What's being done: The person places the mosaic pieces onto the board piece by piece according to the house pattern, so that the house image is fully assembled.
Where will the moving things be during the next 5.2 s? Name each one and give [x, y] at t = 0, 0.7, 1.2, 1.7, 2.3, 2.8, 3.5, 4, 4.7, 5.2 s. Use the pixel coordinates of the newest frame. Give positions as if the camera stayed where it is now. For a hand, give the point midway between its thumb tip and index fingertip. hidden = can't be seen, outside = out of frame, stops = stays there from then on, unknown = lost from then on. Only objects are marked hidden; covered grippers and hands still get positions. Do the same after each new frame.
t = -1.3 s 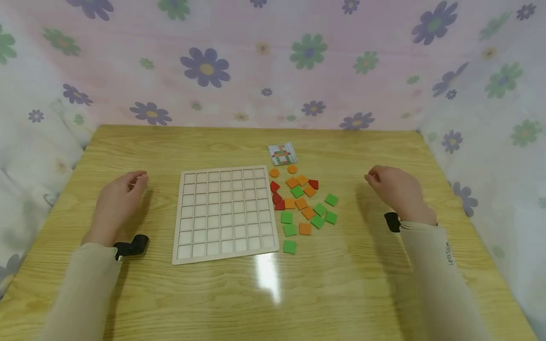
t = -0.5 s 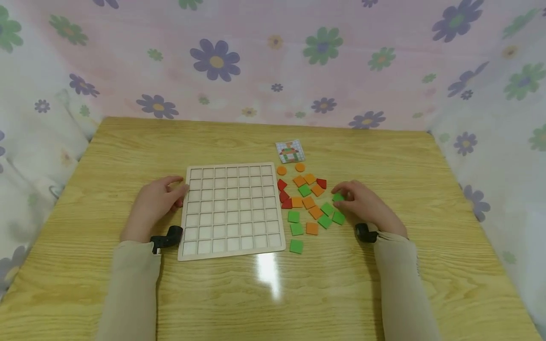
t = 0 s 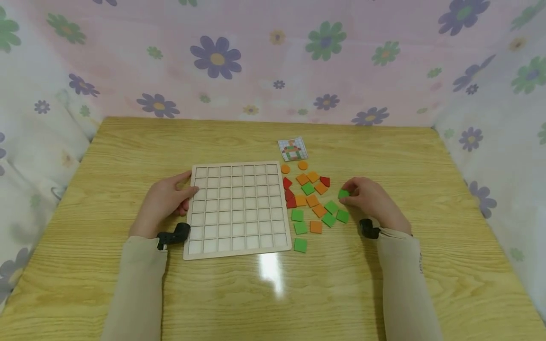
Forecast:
green square tile: [344, 194] [347, 184] [317, 179] [278, 193] [253, 206] [230, 225] [221, 239] stops
right hand: [348, 196] [348, 190] [320, 177] [282, 194] [257, 206] [235, 225] [223, 238] [223, 240] [223, 240] [236, 225]

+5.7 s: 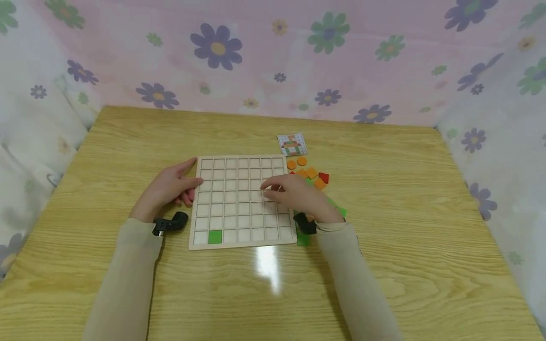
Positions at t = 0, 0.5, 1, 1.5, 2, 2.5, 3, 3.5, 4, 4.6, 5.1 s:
green square tile: [309, 181] [309, 181] [309, 181] [308, 184] [310, 186] [311, 183] [303, 179] [285, 176] [254, 196] [233, 214] [224, 220]
right hand: [266, 194] [298, 183] [311, 184] [313, 186] [315, 186] [317, 183] [307, 177] [287, 177] [258, 197] [235, 216] [229, 222]

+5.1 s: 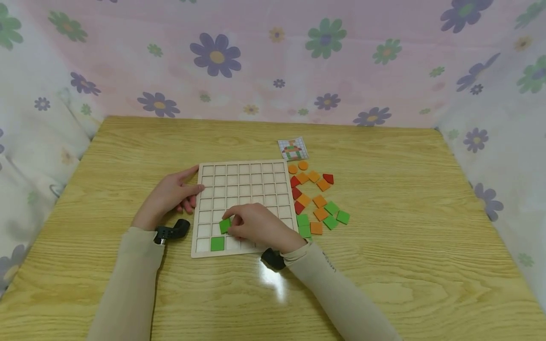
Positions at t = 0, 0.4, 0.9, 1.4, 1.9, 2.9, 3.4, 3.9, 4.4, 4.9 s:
right hand: [231, 227] [226, 229] [223, 230] [223, 229] [221, 230] [253, 220] [289, 206] [317, 197] [330, 201] [334, 204]

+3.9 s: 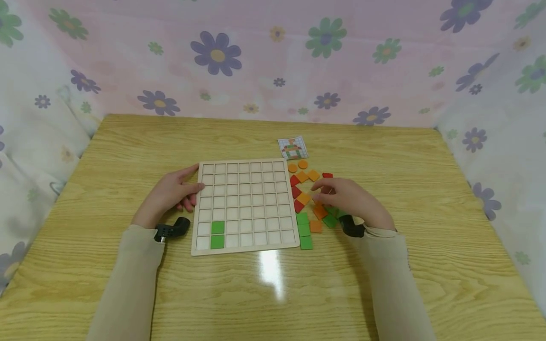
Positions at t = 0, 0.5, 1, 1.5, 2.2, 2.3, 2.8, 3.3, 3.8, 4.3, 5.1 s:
green square tile: [331, 209] [331, 209] [331, 204] [331, 200] [326, 190] [324, 189] [303, 193] [287, 192] [264, 195] [245, 200] [227, 208]
right hand: [317, 196] [329, 200] [333, 203] [335, 201] [329, 190] [325, 189] [306, 194] [293, 193] [271, 196] [253, 200] [233, 209]

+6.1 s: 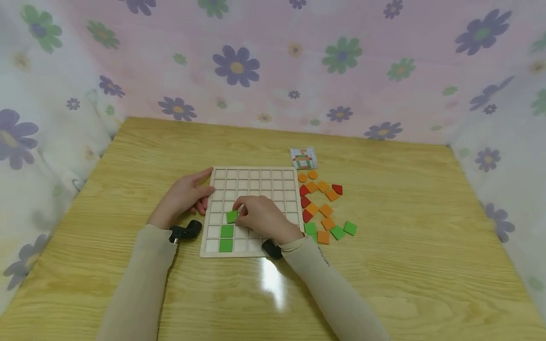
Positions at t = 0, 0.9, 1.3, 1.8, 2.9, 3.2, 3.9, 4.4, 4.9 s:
right hand: [238, 217] [236, 218] [234, 219] [250, 219] [303, 192] [310, 188] [327, 183] [327, 188] [329, 190]

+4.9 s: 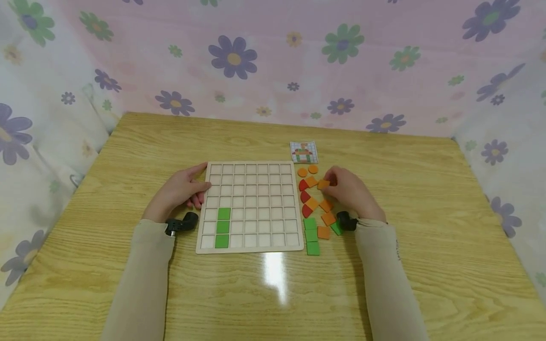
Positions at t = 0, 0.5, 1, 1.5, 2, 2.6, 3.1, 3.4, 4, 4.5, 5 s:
orange square tile: [323, 185] [326, 179] [311, 181] [289, 191] [271, 203] [259, 215] [250, 225] [247, 227] [239, 234] [237, 237] [235, 239]
right hand: [329, 186] [329, 179] [311, 180] [290, 191] [272, 204] [260, 216] [251, 226] [247, 226] [240, 234] [238, 237] [238, 239]

